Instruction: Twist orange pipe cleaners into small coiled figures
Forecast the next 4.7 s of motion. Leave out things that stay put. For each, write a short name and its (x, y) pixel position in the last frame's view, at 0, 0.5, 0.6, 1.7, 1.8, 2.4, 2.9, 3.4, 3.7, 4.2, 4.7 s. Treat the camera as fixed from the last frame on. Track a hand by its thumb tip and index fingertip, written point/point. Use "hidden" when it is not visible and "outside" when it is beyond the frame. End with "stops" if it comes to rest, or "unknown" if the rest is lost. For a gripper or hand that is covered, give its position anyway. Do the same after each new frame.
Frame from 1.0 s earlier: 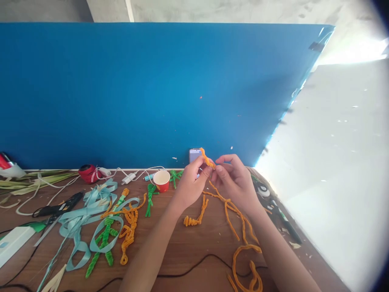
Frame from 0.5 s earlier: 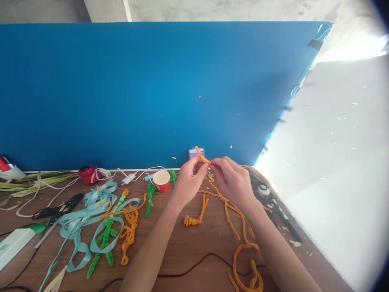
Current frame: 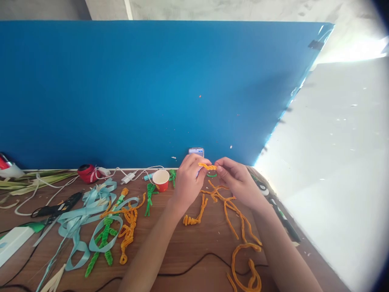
twisted orange pipe cleaner: (208, 167) (206, 162) (207, 161) (218, 162) (221, 162) (217, 161) (222, 161) (221, 162) (221, 161) (221, 165) (213, 169)
left hand: (209, 165)/(211, 168) (208, 164)/(212, 168) (206, 162)/(209, 166) (216, 172)/(225, 169) (218, 175)/(230, 172) (205, 160)/(218, 168) (220, 172)/(226, 181) (218, 176)/(215, 187) (216, 168)/(222, 179) (220, 174)/(223, 177) (194, 170)/(205, 162)
right hand: (216, 167)/(216, 175) (218, 165)/(215, 167) (219, 164)/(217, 166) (221, 164)/(217, 168) (224, 163)/(222, 168) (226, 164)/(224, 166) (227, 161)/(227, 165) (226, 160)/(226, 164) (226, 161)/(227, 165) (225, 165)/(226, 168) (224, 172)/(223, 178)

